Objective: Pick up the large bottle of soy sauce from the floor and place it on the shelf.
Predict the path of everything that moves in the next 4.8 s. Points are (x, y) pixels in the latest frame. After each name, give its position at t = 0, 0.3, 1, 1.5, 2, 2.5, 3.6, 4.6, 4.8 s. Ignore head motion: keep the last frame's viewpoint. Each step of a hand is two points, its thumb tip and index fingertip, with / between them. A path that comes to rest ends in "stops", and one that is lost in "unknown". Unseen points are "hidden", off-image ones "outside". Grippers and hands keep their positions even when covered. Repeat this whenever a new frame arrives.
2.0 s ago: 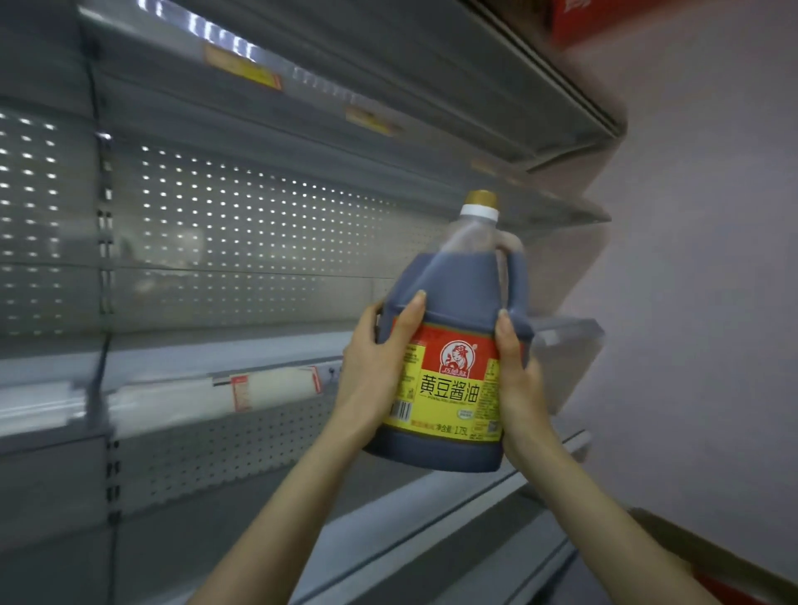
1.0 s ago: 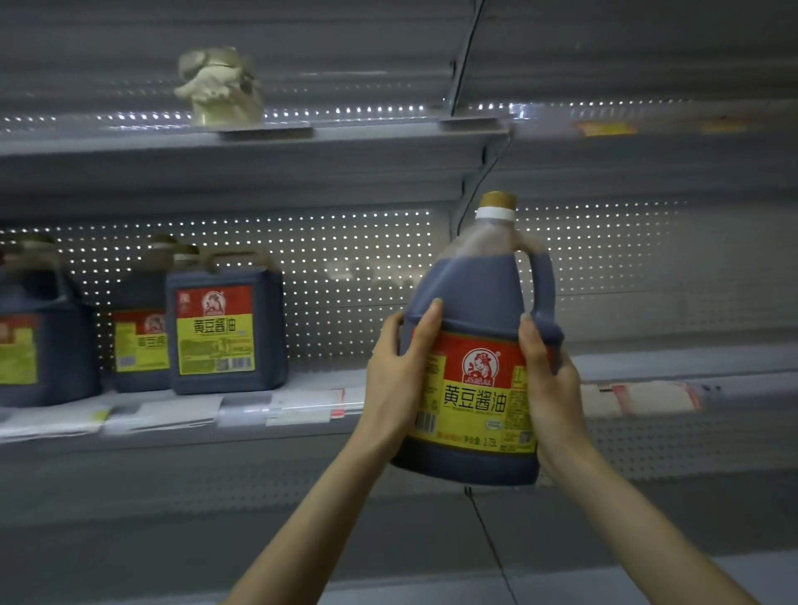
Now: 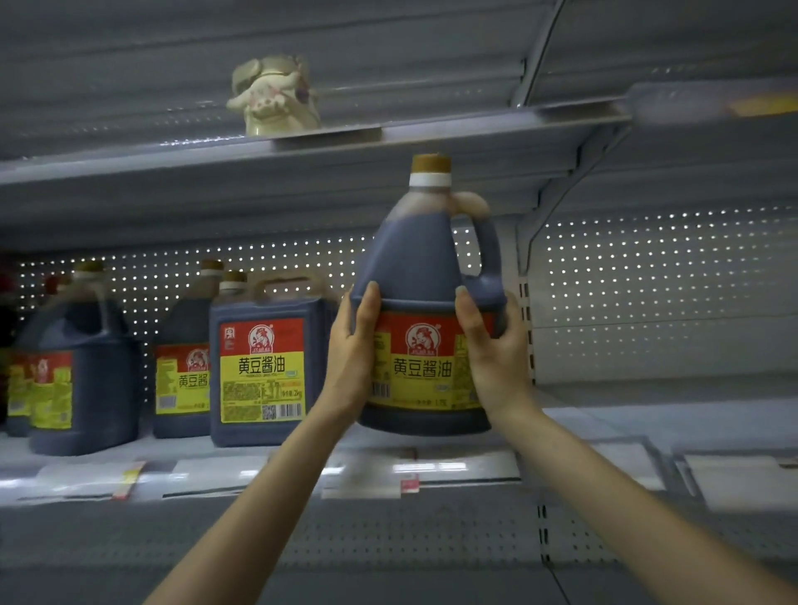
large soy sauce bottle with gold cap: (428, 306) (431, 342) (430, 341) (418, 343) (383, 341) (388, 342) (388, 342) hidden hidden
left hand: (388, 279)/(390, 284) (394, 314)/(403, 327) (442, 304)/(410, 263) (433, 320)/(427, 261) (381, 324)/(400, 283) (376, 347)/(378, 303) (727, 384)/(671, 314) outside outside
right hand: (451, 298)/(462, 286) (445, 307)/(449, 322) (438, 368)/(472, 293) (422, 417)/(456, 298) (382, 402)/(427, 310) (408, 370)/(428, 310) outside unknown

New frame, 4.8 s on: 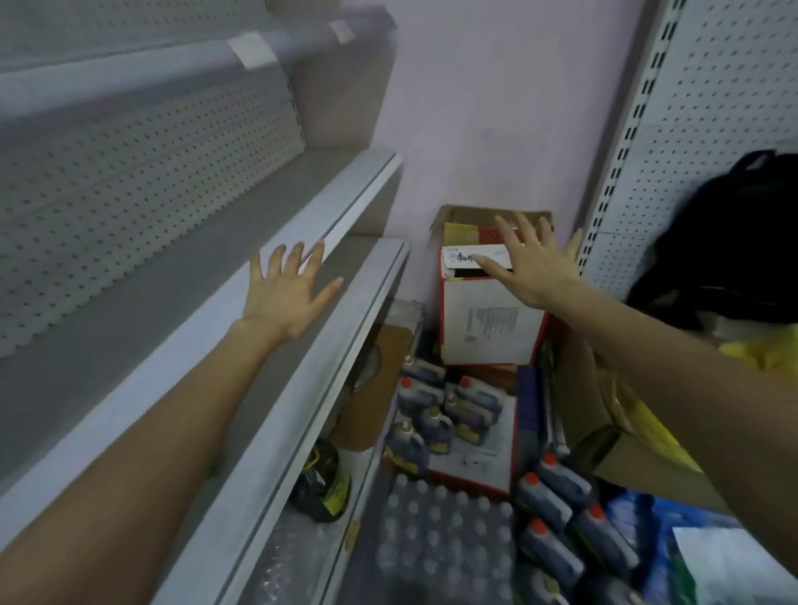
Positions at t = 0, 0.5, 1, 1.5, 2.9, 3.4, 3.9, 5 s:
large soy sauce bottle with gold cap: (405, 447) (405, 447) (405, 447) (405, 447) (407, 443) (418, 437) (441, 407) (419, 182)
left hand: (335, 279)/(319, 238) (371, 339)/(363, 308) (389, 383)/(380, 368) (386, 415)/(388, 416) (396, 461)/(398, 432) (416, 456)/(410, 430) (434, 424)/(426, 397) (412, 207)/(397, 186)
right hand: (477, 257)/(499, 215) (462, 328)/(486, 295) (450, 384)/(464, 360) (426, 425)/(446, 411) (412, 443)/(417, 445) (419, 431)/(424, 428) (443, 377)/(447, 374) (442, 78)/(445, 106)

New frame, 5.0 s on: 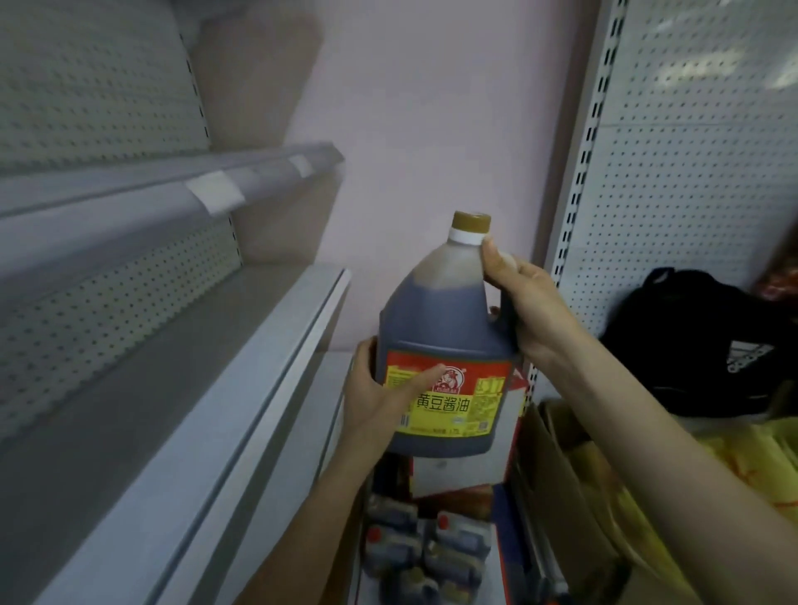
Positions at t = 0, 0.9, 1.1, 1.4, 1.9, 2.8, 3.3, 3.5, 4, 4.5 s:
large soy sauce bottle with gold cap: (446, 346) (343, 175) (330, 183) (254, 230) hidden hidden hidden hidden hidden hidden
left hand: (444, 379)/(405, 341) (338, 194)/(281, 189) (348, 202)/(257, 201) (355, 286)/(75, 280) unknown
right hand: (479, 240)/(465, 260) (413, 166)/(369, 188) (412, 173)/(349, 193) (416, 209)/(283, 235) unknown

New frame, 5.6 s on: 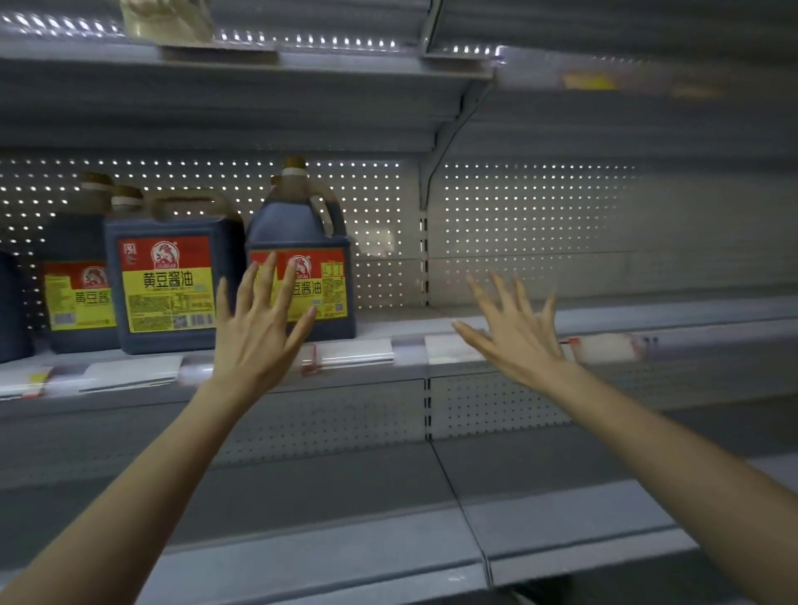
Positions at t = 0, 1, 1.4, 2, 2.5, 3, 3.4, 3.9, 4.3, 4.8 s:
left hand: (314, 307)/(289, 257) (622, 378)/(571, 325) (761, 421)/(719, 361) outside outside outside outside outside outside outside
right hand: (455, 323)/(470, 271) outside outside outside outside outside outside outside outside outside

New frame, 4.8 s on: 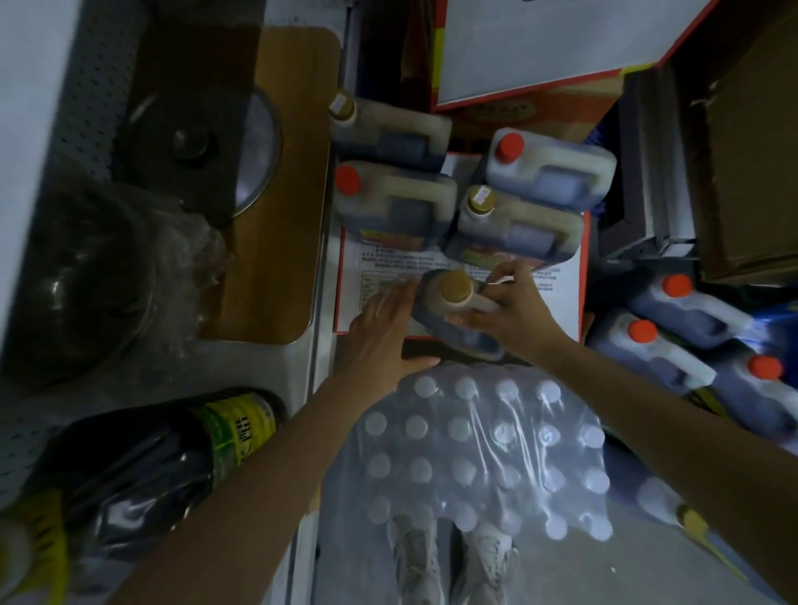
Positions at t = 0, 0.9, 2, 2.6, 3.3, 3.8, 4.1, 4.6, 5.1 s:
large soy sauce bottle with gold cap: (458, 312) outside hidden hidden hidden hidden hidden hidden hidden

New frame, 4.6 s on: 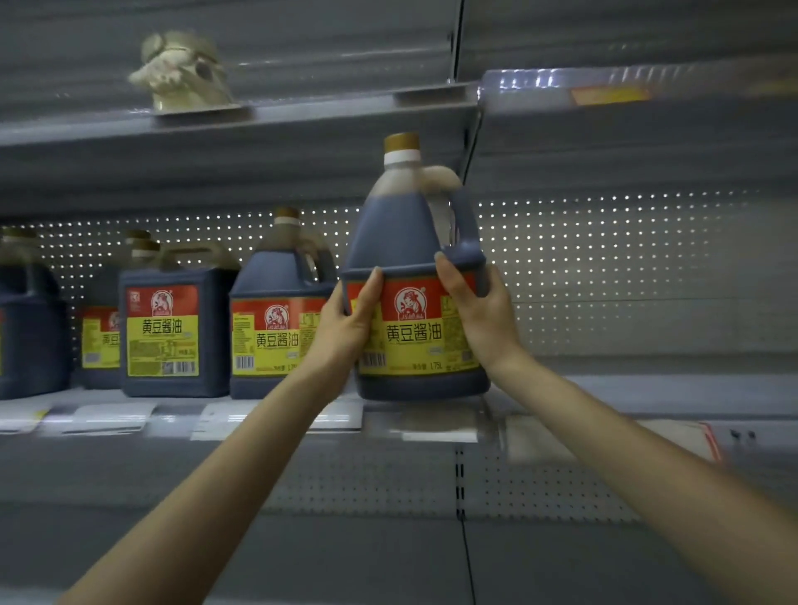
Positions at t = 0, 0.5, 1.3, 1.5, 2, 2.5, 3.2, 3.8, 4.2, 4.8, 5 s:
large soy sauce bottle with gold cap: (415, 278) (417, 312) (422, 306) (422, 306) (422, 306) (422, 306) hidden hidden hidden hidden hidden
left hand: (381, 269)/(379, 276) (393, 292)/(393, 302) (413, 326)/(389, 274) (425, 348)/(403, 294) (491, 399)/(460, 335) outside outside outside outside outside outside
right hand: (430, 263)/(442, 271) (431, 288)/(430, 296) (468, 325)/(496, 288) (508, 361)/(539, 314) (706, 441)/(723, 367) outside unknown

